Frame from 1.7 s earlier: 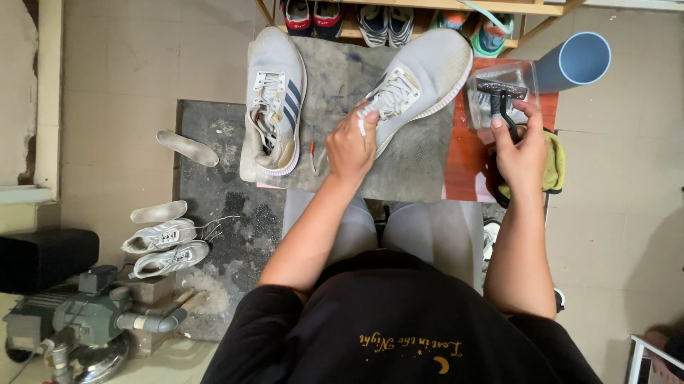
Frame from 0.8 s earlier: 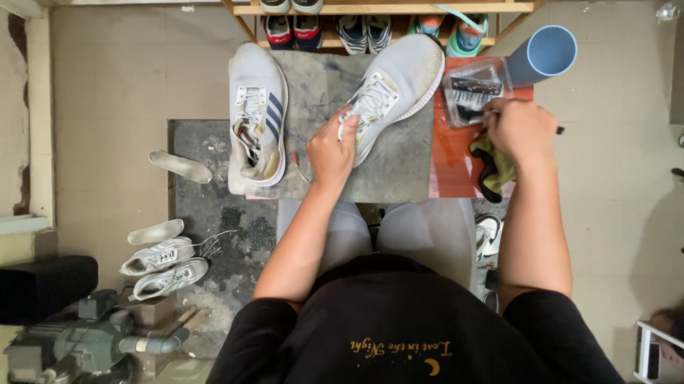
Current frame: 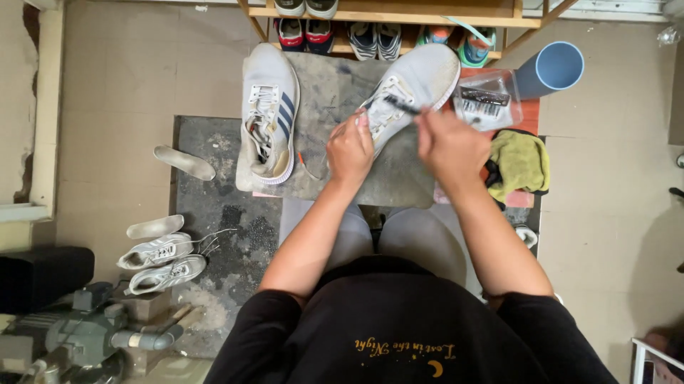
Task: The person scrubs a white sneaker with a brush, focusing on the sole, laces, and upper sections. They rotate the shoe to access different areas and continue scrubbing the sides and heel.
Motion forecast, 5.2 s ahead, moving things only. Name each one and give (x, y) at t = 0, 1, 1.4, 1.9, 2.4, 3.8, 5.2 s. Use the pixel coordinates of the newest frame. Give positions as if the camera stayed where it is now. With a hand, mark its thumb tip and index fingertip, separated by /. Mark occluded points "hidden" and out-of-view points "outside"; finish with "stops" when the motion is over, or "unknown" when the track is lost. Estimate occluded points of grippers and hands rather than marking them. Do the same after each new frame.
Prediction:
white sneaker with blue stripes: (404, 98) (402, 94) (402, 98) (398, 96) (399, 97) (367, 127) (363, 129)
black long-handled brush: (425, 115) (410, 122) (405, 127) (401, 137) (427, 119) (441, 132) (427, 147)
left hand: (363, 120)/(364, 117) (364, 118)/(368, 95) (360, 124)/(366, 112) (360, 115)/(364, 108) (364, 119)/(374, 105) (368, 146)/(352, 139) (372, 150)/(370, 138)
right hand: (422, 120)/(424, 115) (404, 123)/(410, 125) (403, 132)/(407, 130) (397, 141)/(404, 142) (418, 121)/(424, 122) (438, 135)/(437, 125) (423, 143)/(421, 149)

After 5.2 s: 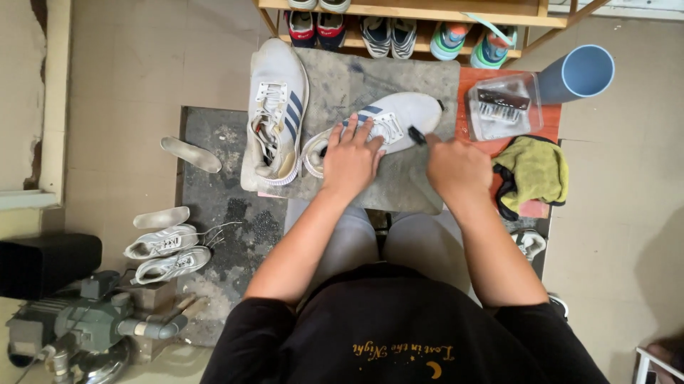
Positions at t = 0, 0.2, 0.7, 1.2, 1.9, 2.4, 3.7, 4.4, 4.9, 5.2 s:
black long-handled brush: (440, 151) (440, 120) (529, 132) (505, 122) (441, 112) (434, 103) (427, 141) (434, 135) (429, 127) (435, 155)
left hand: (383, 152)/(381, 139) (383, 155)/(390, 126) (391, 155)/(400, 128) (387, 159)/(396, 135) stops
right hand: (436, 148)/(434, 153) (438, 124)/(441, 103) (534, 135)/(541, 141) (510, 132)/(513, 126) (434, 114)/(451, 117) (433, 107)/(439, 109) (420, 138)/(432, 151) (429, 130)/(438, 138) (424, 124)/(434, 130) (429, 158)/(442, 163)

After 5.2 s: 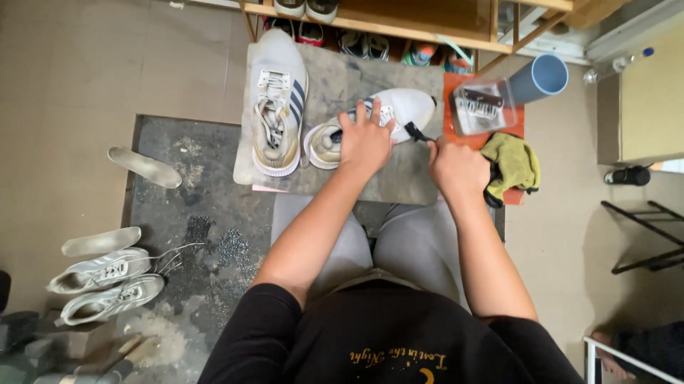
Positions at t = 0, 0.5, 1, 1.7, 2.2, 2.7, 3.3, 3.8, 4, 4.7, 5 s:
white sneaker with blue stripes: (370, 126) (370, 124) (370, 125) (372, 123) (371, 122) (372, 122) (382, 123) (371, 127) (386, 115) (394, 132) (393, 133)
black long-handled brush: (434, 145) (435, 141) (441, 150) (431, 145) (411, 163) (410, 162) (427, 148) (445, 153) (454, 141) (416, 149) (429, 145)
left hand: (393, 140)/(390, 125) (394, 139)/(391, 123) (393, 140)/(391, 125) (384, 134)/(385, 121) (379, 130)/(377, 126) (378, 128)/(379, 123) (395, 139)/(395, 111) (341, 119)/(348, 107) (349, 125)/(364, 106) (377, 168)/(389, 148) (383, 165)/(389, 151)
right hand: (430, 146)/(439, 153) (429, 141)/(437, 148) (438, 148)/(443, 155) (429, 147)/(435, 154) (407, 163)/(419, 170) (408, 162)/(418, 171) (430, 154)/(430, 159) (442, 166)/(451, 153) (453, 150)/(457, 141) (419, 152)/(433, 160) (428, 151)/(444, 158)

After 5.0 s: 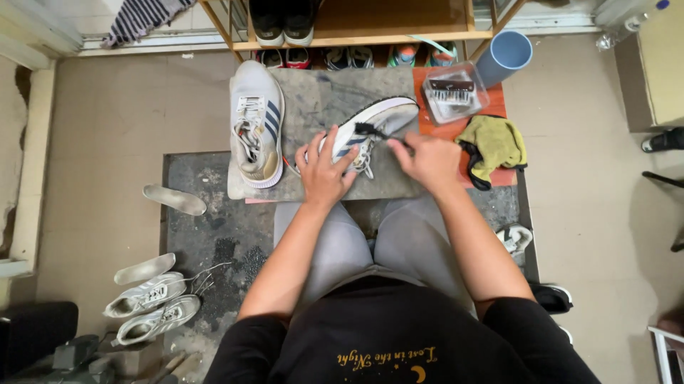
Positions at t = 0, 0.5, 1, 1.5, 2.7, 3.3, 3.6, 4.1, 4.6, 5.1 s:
black long-handled brush: (392, 140) (476, 113) (454, 99) (422, 94) (430, 101) (423, 103) (430, 100) (400, 118) (405, 117) (430, 104)
left hand: (355, 166)/(356, 151) (357, 161)/(360, 148) (350, 160)/(351, 134) (351, 164)/(355, 135) stops
right hand: (391, 146)/(410, 150) (479, 116)/(486, 115) (460, 103)/(461, 99) (412, 97)/(430, 97) (414, 94)/(432, 111) (413, 97)/(426, 107) (419, 97)/(430, 106) (387, 112)/(407, 123) (391, 118)/(421, 97) (419, 99)/(436, 114)

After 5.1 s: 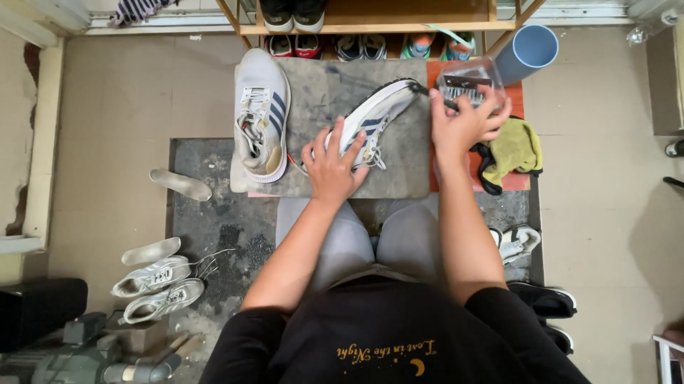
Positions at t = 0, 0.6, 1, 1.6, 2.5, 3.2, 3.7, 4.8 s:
black long-handled brush: (445, 100) (432, 102) (439, 97) (423, 98) (407, 104) (437, 94) (403, 110) (347, 155)
left hand: (364, 157)/(365, 133) (363, 157)/(365, 134) (363, 157)/(365, 135) (363, 164)/(365, 135) (362, 164)/(366, 135) (361, 160)/(365, 135) (351, 171)/(313, 137) (351, 164)/(294, 150)
right hand: (434, 95)/(451, 112) (420, 96)/(439, 110) (420, 96)/(441, 112) (406, 91)/(426, 103) (389, 103)/(413, 107) (427, 95)/(448, 107) (388, 108)/(406, 118) (325, 160)/(348, 153)

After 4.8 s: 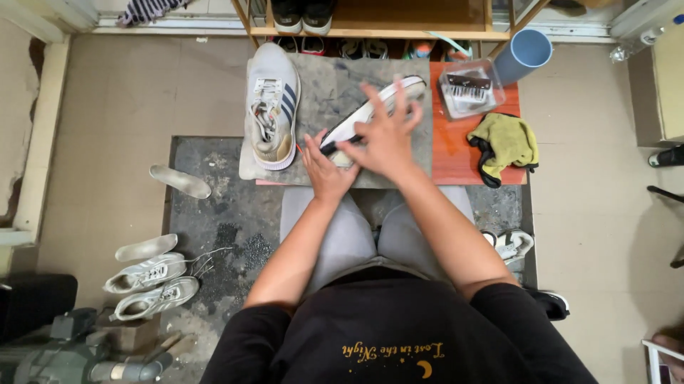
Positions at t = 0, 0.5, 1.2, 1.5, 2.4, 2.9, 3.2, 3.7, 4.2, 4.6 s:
white sneaker with blue stripes: (370, 119) (368, 122) (370, 122) (370, 121) (371, 122) (372, 122) (371, 122) (341, 116) (375, 110) (382, 105)
black long-handled brush: (358, 139) (402, 103) (382, 127) (394, 120) (431, 93) (404, 116) (476, 95) (454, 118) (437, 88) (421, 100)
left hand: (358, 154)/(306, 135) (356, 158)/(323, 134) (355, 158)/(323, 134) (355, 157)/(322, 134) (356, 158)/(324, 134) (356, 160)/(324, 131) (353, 169)/(316, 133) (350, 132)/(271, 103) (401, 134)/(337, 74) (400, 125)/(344, 51)
right hand: (338, 143)/(360, 137) (386, 99)/(407, 113) (360, 131)/(380, 125) (371, 119)/(390, 126) (417, 83)/(439, 89) (385, 115)/(406, 113) (458, 91)/(476, 106) (440, 114)/(452, 119) (412, 81)/(444, 91) (390, 95)/(423, 102)

